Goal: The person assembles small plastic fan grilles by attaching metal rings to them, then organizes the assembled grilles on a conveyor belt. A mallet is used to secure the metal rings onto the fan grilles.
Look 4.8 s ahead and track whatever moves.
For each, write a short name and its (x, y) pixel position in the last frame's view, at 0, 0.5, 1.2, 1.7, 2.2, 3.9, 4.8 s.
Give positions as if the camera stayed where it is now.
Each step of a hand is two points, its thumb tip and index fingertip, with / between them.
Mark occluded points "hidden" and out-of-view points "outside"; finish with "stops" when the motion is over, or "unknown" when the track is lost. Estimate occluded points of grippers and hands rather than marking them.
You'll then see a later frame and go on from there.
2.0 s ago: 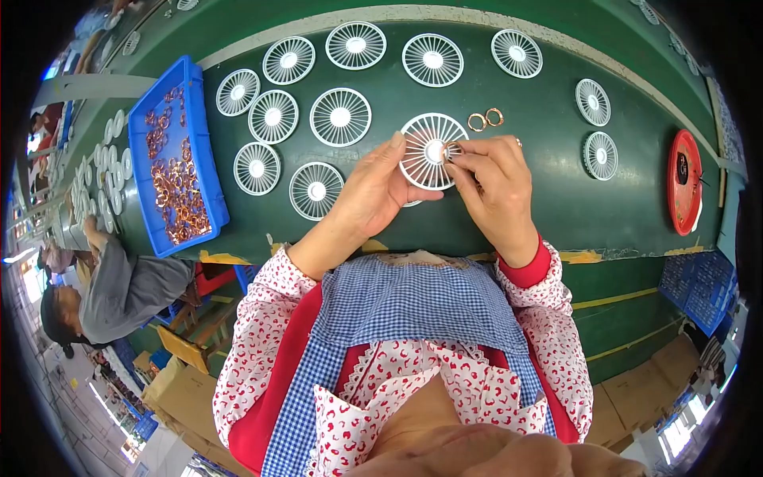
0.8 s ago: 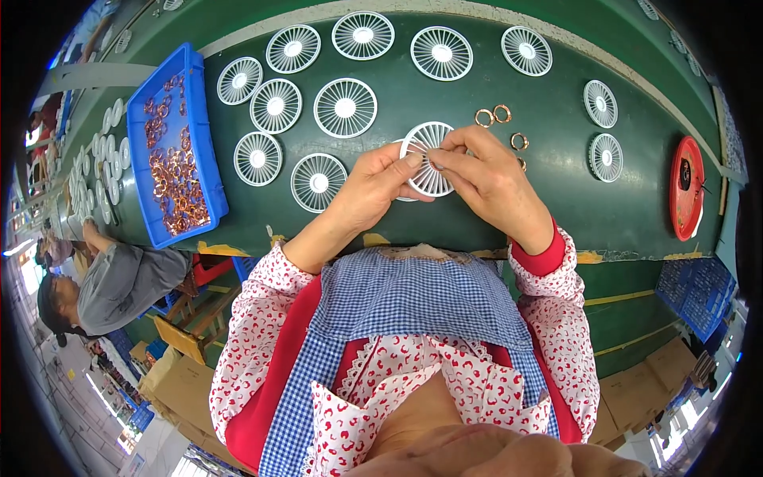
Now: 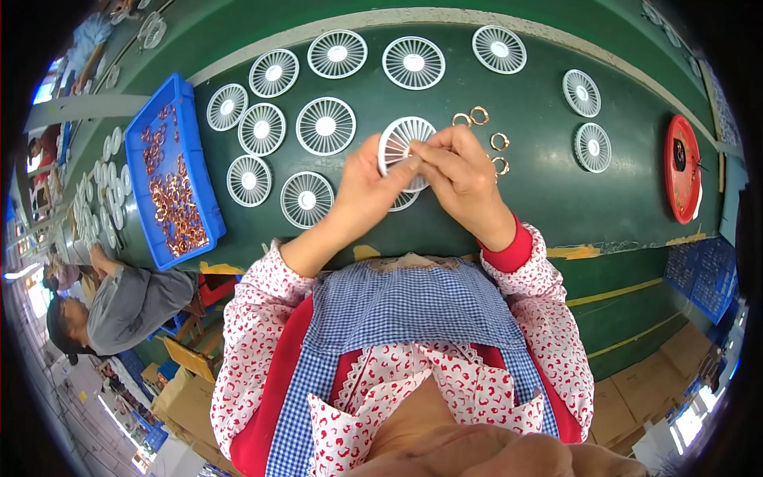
white fan grille: (409, 151) (532, 88) (532, 95) stops
white fan grille: (401, 198) (401, 198) (394, 183) (403, 173) (397, 160) (404, 137) hidden
copper metal ring: (479, 116) (471, 123) (458, 134) (428, 165) (415, 161) hidden hidden
left hand: (412, 155)/(414, 151) (512, 92)/(525, 84) (386, 218)/(396, 176) (403, 166)/(419, 160) (395, 169)/(410, 156) (394, 161)/(401, 143) (293, 254)/(302, 262)
right hand: (420, 164)/(415, 146) (475, 126)/(483, 106) (465, 145)/(459, 136) (430, 175)/(427, 152) (411, 172)/(423, 154) (450, 141)/(451, 117) (537, 96)/(534, 86)

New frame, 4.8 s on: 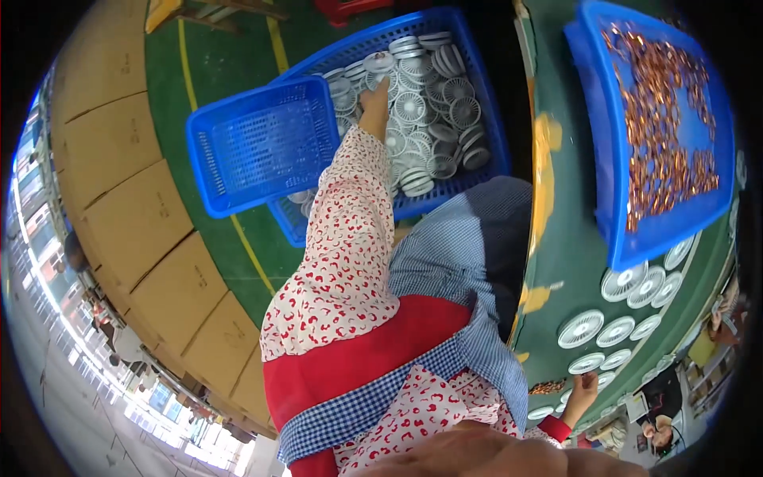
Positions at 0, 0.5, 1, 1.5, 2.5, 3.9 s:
white fan grille: hidden hidden hidden hidden (523, 296) (558, 363)
copper metal ring: hidden hidden hidden hidden (575, 351) (561, 384)
left hand: (394, 83)/(379, 91) (398, 49)/(413, 59) (394, 44)/(413, 43) (390, 57)/(383, 61) (499, 325)/(541, 250) (547, 361)/(560, 362)
right hand: (576, 379)/(581, 379) (577, 386)/(582, 383) (574, 387)/(578, 387) (579, 376)/(580, 377) (569, 350)/(578, 347) (553, 379)/(565, 376)

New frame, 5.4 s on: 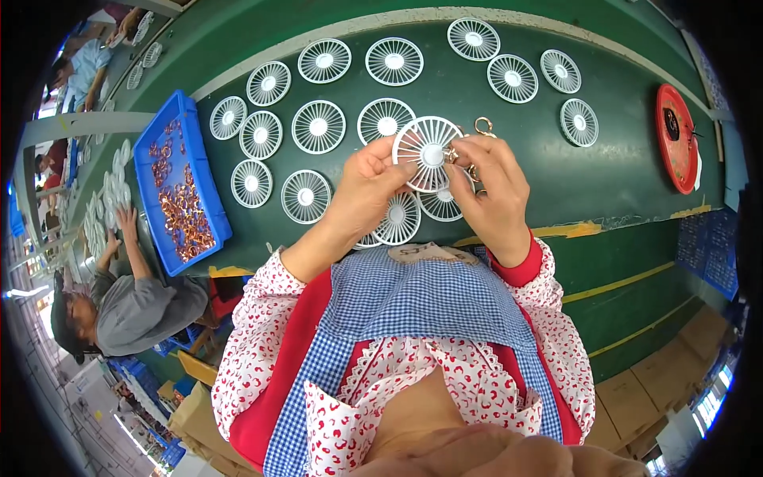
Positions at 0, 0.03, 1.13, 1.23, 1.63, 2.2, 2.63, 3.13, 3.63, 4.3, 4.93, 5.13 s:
white fan grille: (428, 154) (428, 153) (440, 134) (442, 138) (472, 165) (561, 130) (565, 136) stops
white fan grille: (441, 199) (441, 199) (441, 199) (441, 199) (441, 199) (449, 193) (446, 191) (447, 182) (448, 158) (448, 161) (437, 152) (455, 96)
copper metal ring: (451, 154) (449, 154) (450, 140) (451, 149) (472, 174) hidden hidden hidden hidden hidden hidden hidden
copper metal ring: hidden hidden hidden hidden hidden (477, 171) (477, 171) (477, 164) (464, 165) (455, 162) hidden hidden
left hand: (419, 164)/(430, 140) (419, 165)/(429, 139) (435, 175)/(434, 150) (440, 166)/(433, 150) (471, 172)/(455, 168) (437, 229)/(445, 197) (436, 209)/(446, 163) (435, 211)/(445, 185) (436, 159)/(448, 155) (433, 161)/(447, 156) (436, 153)/(429, 150) (442, 116)/(438, 108)
right hand: (449, 164)/(454, 142) (448, 165)/(454, 144) (444, 152)/(457, 130) (441, 158)/(460, 138) (467, 180)/(477, 154) (555, 144)/(558, 138) (488, 182)/(485, 169) (486, 171)/(488, 165) (464, 176)/(467, 153) (460, 173)/(460, 155) (447, 164)/(451, 148) (487, 136)/(486, 120)

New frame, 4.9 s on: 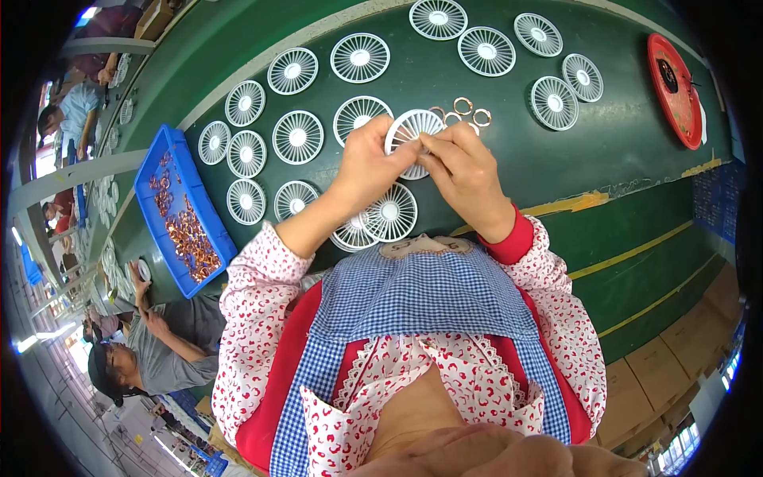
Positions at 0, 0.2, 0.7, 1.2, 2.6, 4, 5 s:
white fan grille: (416, 143) (425, 82) (418, 71) stops
white fan grille: (390, 211) (390, 211) (390, 211) (401, 192) (401, 157) (515, 97) (509, 89)
white fan grille: (354, 227) (354, 227) (354, 227) (354, 227) (354, 227) (354, 227) (363, 202)
copper metal ring: (463, 106) (463, 106) (462, 103) (468, 110) (429, 158) hidden hidden
left hand: (416, 145)/(410, 142) (418, 105)/(412, 97) (388, 226)/(401, 190) (406, 225)/(416, 183) (403, 158)/(419, 145) (488, 107)/(512, 101) (367, 235)/(372, 199)
right hand: (429, 154)/(429, 137) (469, 117)/(465, 101) (464, 105)/(468, 100) (465, 116)/(467, 106) (433, 168)/(430, 148) (491, 139)/(485, 122) (439, 167)/(435, 160)

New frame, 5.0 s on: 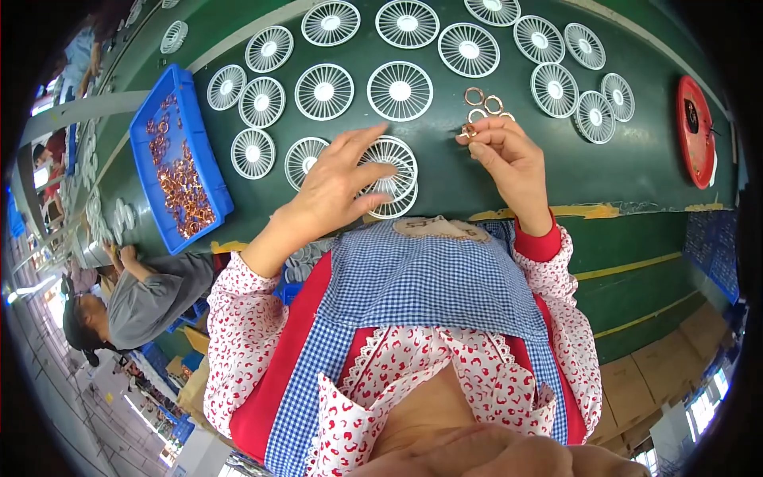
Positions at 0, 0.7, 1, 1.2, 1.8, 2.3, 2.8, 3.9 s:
white fan grille: (387, 168) (419, 140) (427, 133) (427, 134) (549, 149) (570, 148) stops
white fan grille: (393, 204) (393, 204) (393, 204) (393, 204) (393, 204) (393, 204) (400, 176) (449, 133)
copper metal ring: (466, 135) (439, 142) (435, 136) (430, 138) hidden hidden hidden hidden
copper metal ring: (501, 169) (501, 169) (501, 169) (501, 169) (501, 169) (501, 169) (482, 162) (454, 139)
left hand: (382, 204)/(395, 167) (404, 130)/(414, 121) (418, 137)/(435, 120) (419, 139)/(434, 123) (524, 158)/(533, 147) (486, 116)/(511, 103) (388, 206)/(406, 156) (438, 157)/(450, 138)
right hand: (472, 147)/(469, 139) (439, 157)/(441, 130) (441, 147)/(439, 124) (441, 149)/(435, 126) (503, 185)/(518, 181) (498, 178)/(504, 162) (485, 172)/(486, 154) (454, 154)/(459, 129)

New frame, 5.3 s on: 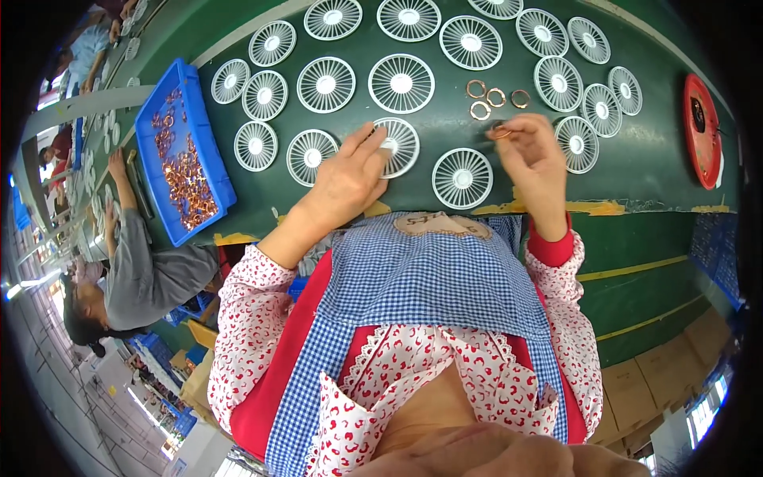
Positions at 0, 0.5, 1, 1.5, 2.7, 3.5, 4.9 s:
white fan grille: (391, 147) (426, 136) (427, 141) (415, 144) (398, 173) stops
copper metal ring: (498, 131) (452, 140) (435, 142) (421, 143) hidden hidden hidden
small mallet: (138, 181) (138, 181) (138, 181) (138, 181) (138, 181) hidden (646, 92)
left hand: (380, 179)/(387, 152) (416, 140)/(434, 135) (419, 145)/(437, 139) (419, 152)/(423, 138) (268, 133)/(254, 117) (143, 201)/(143, 205) (589, 128)/(600, 102)
right hand: (500, 144)/(503, 125) (454, 154)/(458, 146) (447, 155)/(438, 132) (433, 161)/(422, 141) (460, 169)/(452, 144) (450, 139)/(436, 122) (649, 138)/(646, 141)

